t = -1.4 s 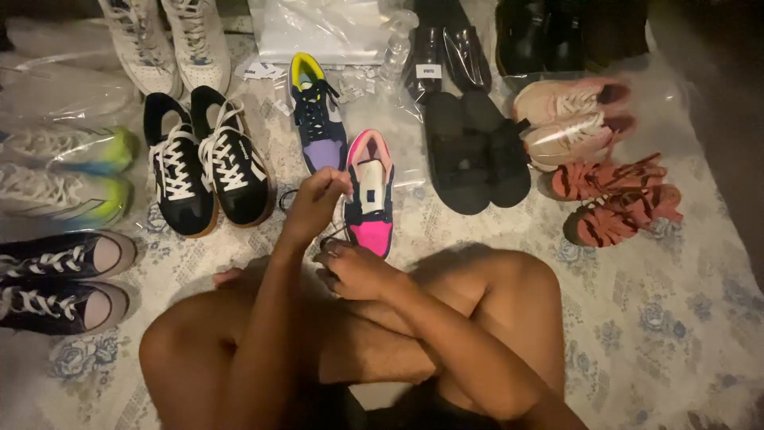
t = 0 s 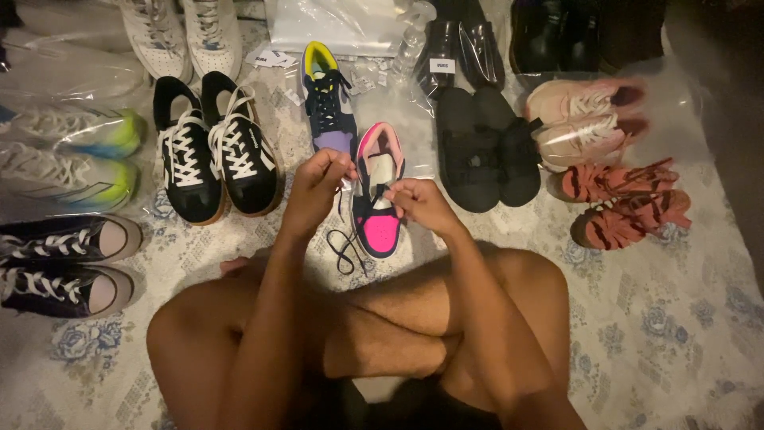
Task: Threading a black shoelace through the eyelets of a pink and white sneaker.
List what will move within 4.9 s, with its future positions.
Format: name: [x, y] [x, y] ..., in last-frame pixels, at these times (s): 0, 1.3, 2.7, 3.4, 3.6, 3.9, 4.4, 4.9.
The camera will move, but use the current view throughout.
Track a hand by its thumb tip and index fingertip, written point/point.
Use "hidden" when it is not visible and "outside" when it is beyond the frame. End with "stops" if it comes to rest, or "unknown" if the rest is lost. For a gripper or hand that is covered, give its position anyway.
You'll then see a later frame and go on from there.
black shoelace: [346, 234] [352, 248] [359, 231] [340, 211] [334, 210] [332, 208] [332, 212] [334, 205]
left hand: [344, 157]/[353, 170] [400, 196]/[403, 202] [321, 259]/[327, 265] [282, 196]/[286, 212] [278, 198]/[273, 209] [274, 178]/[275, 201] [269, 194]/[264, 211] [230, 146]/[247, 175]
right hand: [392, 195]/[390, 195] [392, 191]/[389, 195] [493, 146]/[483, 144] [464, 165]/[469, 146] [456, 166]/[453, 158] [469, 158]/[465, 156] [433, 186]/[435, 175] [405, 202]/[404, 192]

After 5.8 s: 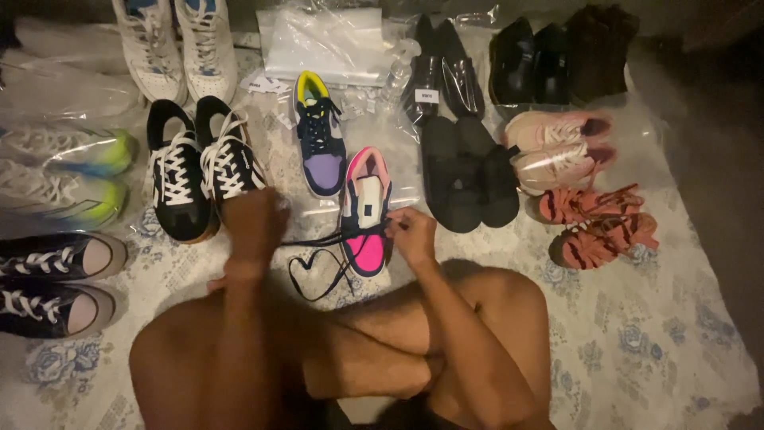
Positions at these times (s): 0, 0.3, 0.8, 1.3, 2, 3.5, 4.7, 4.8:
black shoelace: [332, 242] [312, 247] [314, 245] [313, 248] [357, 237] [382, 232] [377, 226] [378, 227]
left hand: [284, 213]/[275, 206] [368, 220]/[375, 217] [374, 224]/[381, 223] [367, 229]/[370, 225] [350, 218]/[343, 210] [371, 218]/[365, 216] [344, 216]/[332, 194] [356, 207]/[360, 197]
right hand: [394, 223]/[387, 216] [398, 225]/[392, 213] [389, 225]/[391, 214] [383, 236]/[380, 219] [374, 239]/[375, 228] [409, 250]/[426, 248] [466, 205]/[471, 224] [465, 205]/[470, 226]

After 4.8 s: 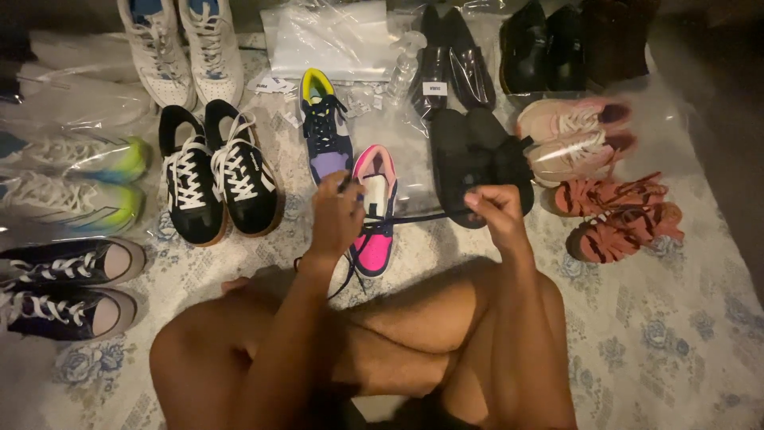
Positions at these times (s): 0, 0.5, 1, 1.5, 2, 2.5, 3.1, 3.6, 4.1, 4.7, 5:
left hand: [360, 203]/[363, 192] [367, 211]/[367, 207] [331, 222]/[324, 220] [353, 220]/[347, 232] [352, 224]/[345, 233] [328, 218]/[334, 226] [334, 218]/[331, 221] [374, 221]/[371, 220] [375, 221]/[368, 219] [336, 213]/[325, 213] [355, 208]/[351, 215]
right hand: [470, 197]/[477, 218] [457, 200]/[470, 224] [436, 202]/[448, 227] [435, 197]/[446, 212] [429, 207]/[437, 224] [426, 190]/[434, 220] [421, 194]/[437, 224] [417, 202]/[436, 227] [418, 207]/[433, 230] [401, 209]/[411, 228] [400, 211]/[410, 230]

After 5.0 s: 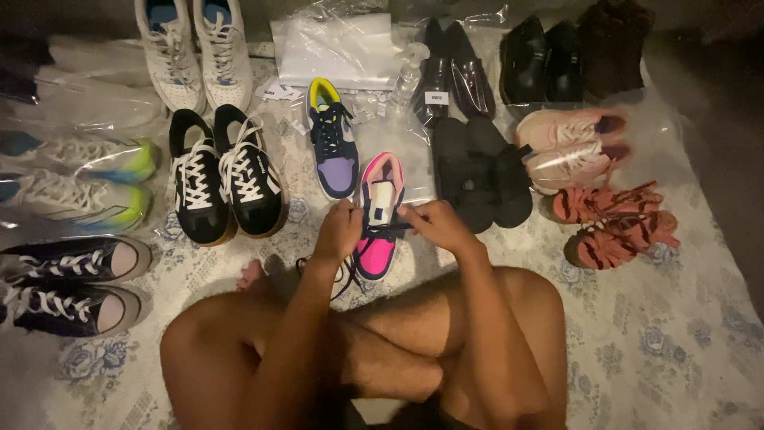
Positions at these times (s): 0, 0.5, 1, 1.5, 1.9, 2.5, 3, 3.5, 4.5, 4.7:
left hand: [360, 210]/[356, 217] [373, 229]/[369, 229] [377, 219]/[376, 227] [347, 216]/[339, 223] [361, 207]/[356, 215] [359, 213]/[355, 223] [362, 210]/[358, 196] [373, 222]/[370, 216] [348, 230]/[338, 228] [352, 212]/[346, 211]
right hand: [404, 214]/[413, 232] [399, 236]/[408, 238] [404, 231]/[408, 233] [402, 220]/[408, 223] [399, 224]/[397, 232] [399, 228]/[403, 230] [399, 230]/[400, 230] [396, 230]/[396, 231] stops

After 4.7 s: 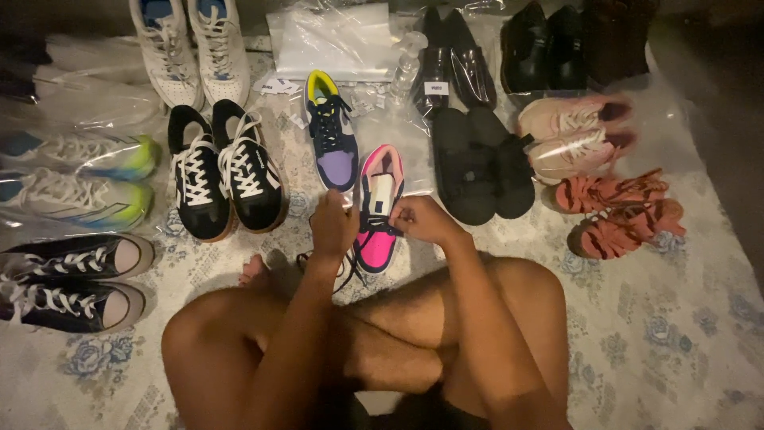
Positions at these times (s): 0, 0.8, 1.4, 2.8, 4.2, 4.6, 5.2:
black shoelace: [375, 225] [378, 224] [373, 227] [362, 232] [393, 216] [395, 217] [389, 225]
left hand: [352, 206]/[347, 205] [372, 216]/[366, 216] [364, 217]/[358, 223] [355, 212]/[354, 219] [372, 234]/[362, 226] [369, 223]/[369, 218] [373, 222]/[378, 225]
right hand: [396, 227]/[396, 222] [406, 211]/[390, 211] [390, 204]/[401, 180] [386, 204]/[403, 179] [492, 161]/[498, 189] [507, 162]/[513, 189] [403, 227]/[388, 210]

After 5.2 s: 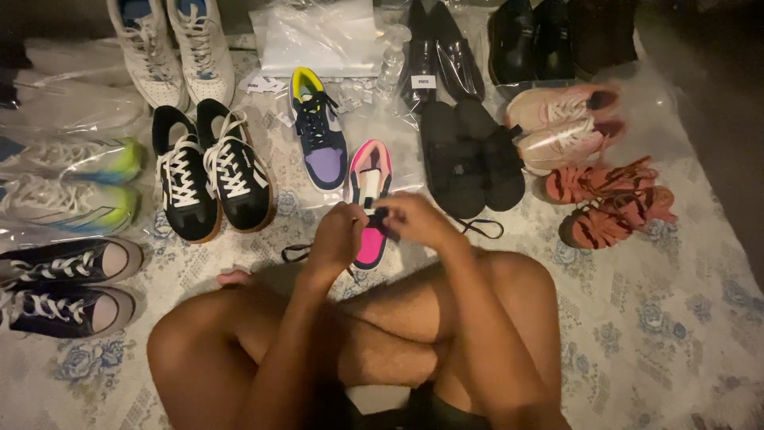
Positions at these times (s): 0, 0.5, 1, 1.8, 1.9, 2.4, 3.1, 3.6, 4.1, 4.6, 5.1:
left hand: [361, 218]/[366, 222] [359, 216]/[356, 219] [329, 207]/[326, 208] [339, 205]/[336, 203] [344, 204]/[340, 203] [341, 201]/[340, 202] [348, 203]/[349, 205] [362, 212]/[360, 212] [318, 188]/[322, 191] [356, 206]/[355, 205] [359, 209]/[361, 208]
right hand: [392, 223]/[376, 206] [384, 238]/[374, 216] [368, 239]/[371, 215] [391, 212]/[392, 220] [391, 191]/[387, 212] [420, 182]/[418, 226] [418, 194]/[429, 232] [372, 199]/[376, 215] [441, 201]/[440, 213] [388, 204]/[379, 192] [376, 215]/[373, 213]

